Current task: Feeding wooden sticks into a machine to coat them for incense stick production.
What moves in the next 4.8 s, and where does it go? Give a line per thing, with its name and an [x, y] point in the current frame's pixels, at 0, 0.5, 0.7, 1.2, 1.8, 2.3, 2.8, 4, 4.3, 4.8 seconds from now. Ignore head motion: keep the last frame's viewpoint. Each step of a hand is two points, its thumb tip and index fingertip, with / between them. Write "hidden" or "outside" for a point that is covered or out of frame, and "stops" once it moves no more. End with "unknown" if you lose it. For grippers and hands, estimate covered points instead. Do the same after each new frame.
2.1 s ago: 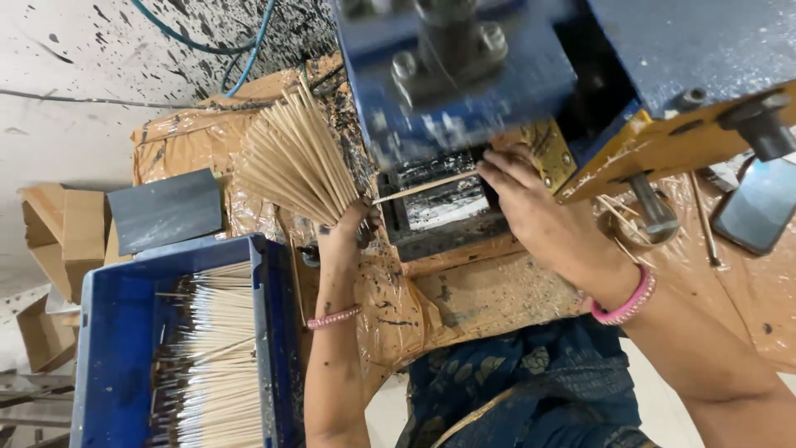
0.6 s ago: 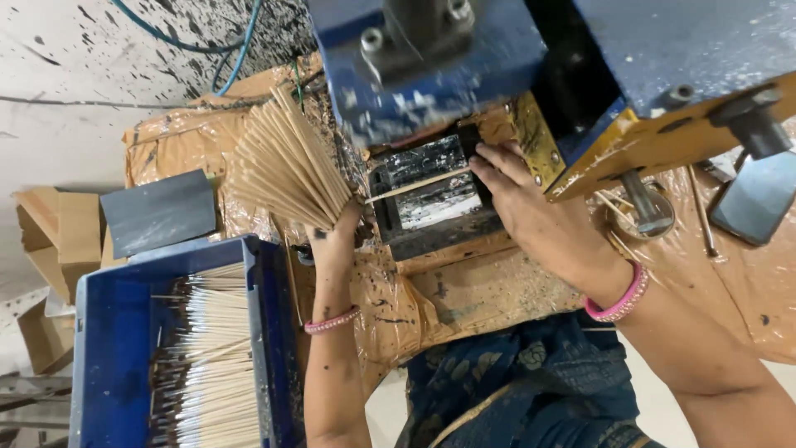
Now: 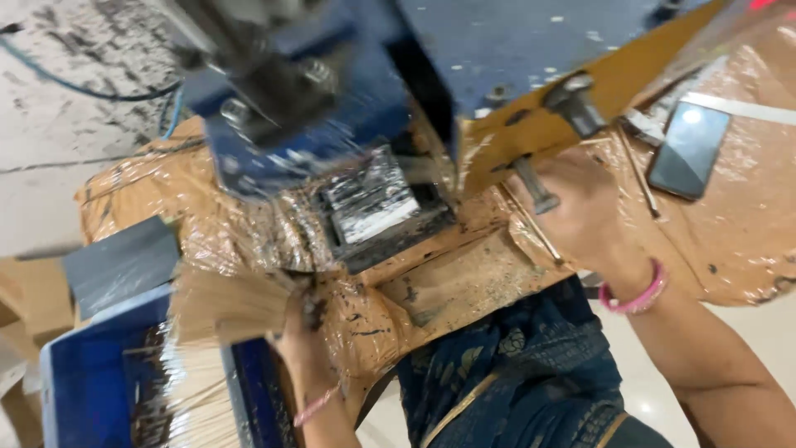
bundle of wooden sticks: [234, 305] [323, 276] [236, 219] [263, 196] [278, 317] [231, 208] [260, 201] [245, 196] [259, 204] [249, 312]
single wooden stick: hidden [416, 263] [360, 219] hidden hidden hidden hidden hidden hidden hidden
left hand: [299, 295]/[300, 289] [358, 321]/[360, 294] [303, 238]/[308, 236] [322, 225]/[326, 220] [343, 309]/[337, 301] [306, 227]/[305, 222] [325, 230]/[320, 226] [311, 221]/[307, 212] [325, 229]/[323, 226] [311, 305]/[302, 298]
right hand: [515, 178]/[529, 187] [441, 246]/[432, 240] [425, 205]/[405, 213] [455, 192]/[460, 192] [535, 175]/[552, 168] [439, 187]/[404, 183] [441, 184]/[424, 163] [444, 193]/[407, 177] [452, 206]/[443, 193] [563, 160]/[568, 167]

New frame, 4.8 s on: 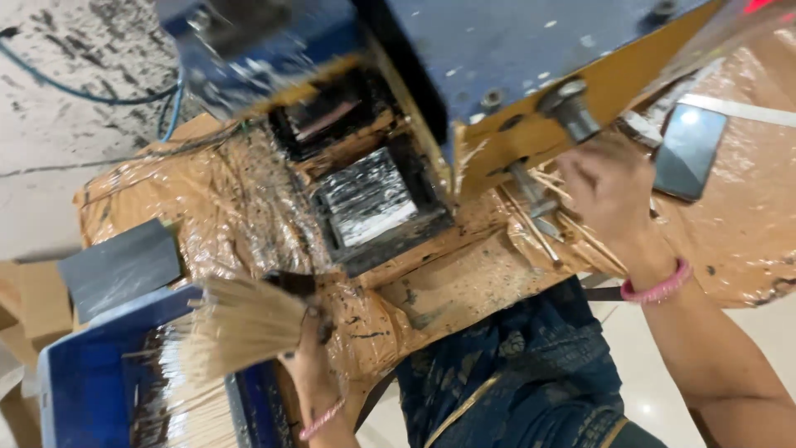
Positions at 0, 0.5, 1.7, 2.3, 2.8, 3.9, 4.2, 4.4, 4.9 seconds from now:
bundle of wooden sticks: [249, 324] [294, 297] [278, 328] [264, 190] [287, 249] [245, 212] [239, 227] [248, 289] [314, 308]
single wooden stick: hidden hidden [414, 298] [382, 196] [364, 210] hidden hidden hidden hidden
single wooden stick: hidden hidden hidden hidden hidden [368, 203] [360, 201] [433, 189] hidden
left hand: [311, 314]/[301, 308] [341, 311]/[344, 303] [348, 340]/[350, 331] [331, 218]/[327, 210] [339, 261]/[318, 245] [317, 232]/[314, 222] [310, 234]/[298, 232] [308, 284]/[303, 273] [364, 336]/[366, 315]
right hand: [557, 163]/[561, 170] [434, 247]/[427, 241] [490, 336]/[464, 289] [465, 195]/[429, 175] [452, 188]/[428, 181] [450, 200]/[425, 184] [439, 188]/[419, 173] [498, 194]/[486, 180] [432, 260]/[424, 254]

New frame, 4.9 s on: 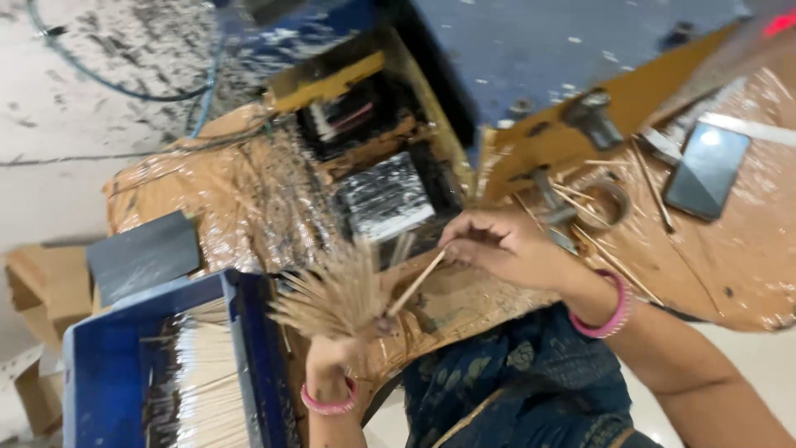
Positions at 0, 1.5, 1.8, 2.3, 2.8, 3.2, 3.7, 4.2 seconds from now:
bundle of wooden sticks: [330, 296] [354, 290] [250, 202] [271, 195] [285, 304] [265, 254] [278, 191] [253, 304]
single wooden stick: hidden [438, 264] [366, 213] hidden hidden hidden hidden hidden
left hand: [376, 328]/[379, 307] [351, 300]/[363, 292] [317, 235]/[313, 224] [336, 222]/[332, 217] [344, 299]/[336, 285] [333, 286]/[330, 274] [336, 217]/[335, 214] [313, 288]/[299, 284]
right hand: [454, 257]/[446, 250] [462, 254]/[451, 247] [447, 204]/[415, 190] [456, 188]/[451, 179] [568, 178]/[571, 175] [449, 238]/[429, 232] [467, 207]/[457, 182] [556, 189]/[549, 179]

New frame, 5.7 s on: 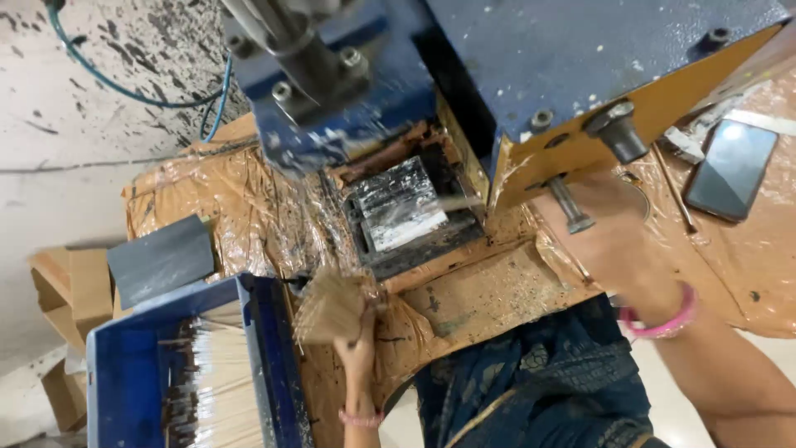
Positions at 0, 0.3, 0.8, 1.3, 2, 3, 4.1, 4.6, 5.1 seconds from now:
bundle of wooden sticks: [330, 309] [315, 339] [237, 235] [272, 211] [386, 311] [273, 247] [271, 202] [253, 296] [302, 302]
single wooden stick: hidden hidden [367, 223] [391, 204] hidden hidden hidden hidden hidden
single wooden stick: hidden hidden hidden hidden [447, 273] [388, 236] hidden hidden hidden
left hand: [365, 308]/[357, 295] [370, 326]/[365, 317] [321, 251]/[314, 243] [339, 229]/[339, 225] [402, 318]/[401, 308] [336, 254]/[338, 250] [335, 225]/[329, 220] [317, 280]/[300, 276] [357, 315]/[353, 300]
right hand: [538, 211]/[525, 201] [536, 225]/[530, 211] [450, 209]/[414, 197] [457, 191]/[453, 190] [466, 264]/[455, 251] [489, 204]/[462, 190] [475, 209]/[453, 187] [544, 195]/[533, 189] [451, 257]/[439, 250]

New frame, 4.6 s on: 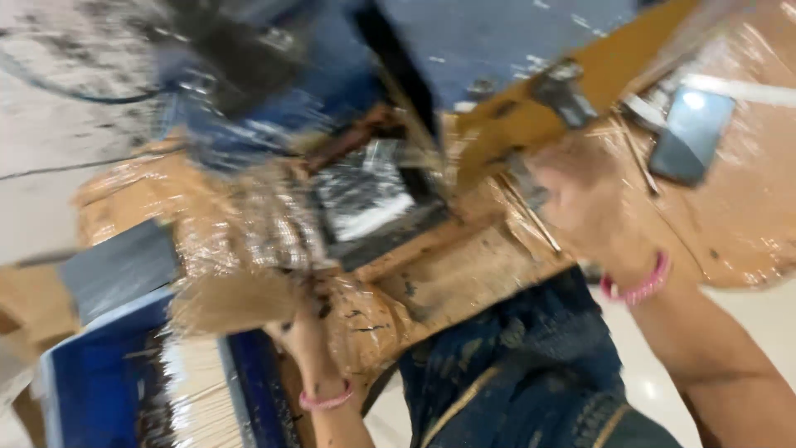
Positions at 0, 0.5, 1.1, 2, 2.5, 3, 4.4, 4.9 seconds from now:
bundle of wooden sticks: [234, 302] [290, 305] [255, 211] [314, 301] [245, 203] [311, 295] [251, 186] [303, 314]
single wooden stick: hidden hidden hidden [412, 265] [372, 201] [404, 215] hidden hidden
left hand: [300, 282]/[283, 279] [344, 315]/[340, 300] [323, 228]/[317, 219] [363, 318]/[358, 296] [319, 221]/[319, 216] [343, 289]/[332, 282] [313, 209]/[317, 216] [316, 342]/[286, 334]
right hand: [528, 181]/[516, 176] [437, 251]/[424, 245] [459, 202]/[440, 176] [442, 252]/[429, 242] [456, 199]/[429, 175] [492, 196]/[478, 194] [450, 180]/[435, 160] [612, 79]/[602, 45]

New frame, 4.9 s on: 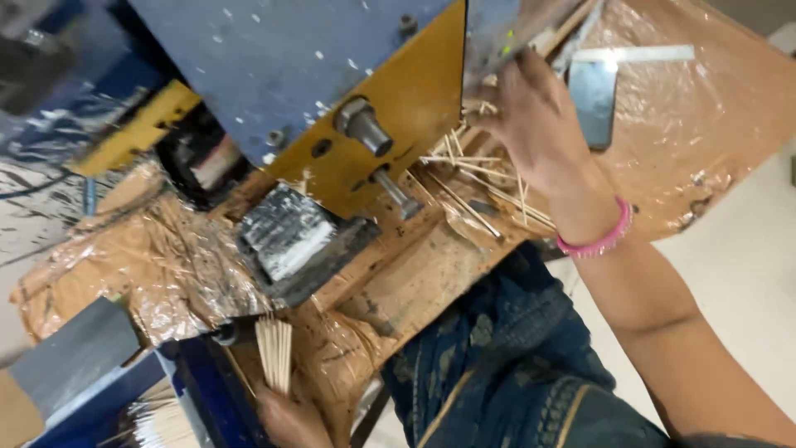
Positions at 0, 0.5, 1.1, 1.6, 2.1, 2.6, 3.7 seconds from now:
bundle of wooden sticks: [275, 357] [289, 343] [299, 354] stops
left hand: [296, 381]/[264, 380] [298, 359]/[256, 371] [439, 269]/[427, 246] [460, 155]/[459, 156] [449, 115]/[457, 118] [475, 185]/[475, 188] [499, 163]/[496, 123]
right hand: [507, 84]/[494, 54] [493, 126]/[498, 131] [518, 204]/[534, 186] [556, 160]/[548, 143] [474, 121]/[461, 114] [521, 212]/[528, 190] [530, 160]/[525, 171]

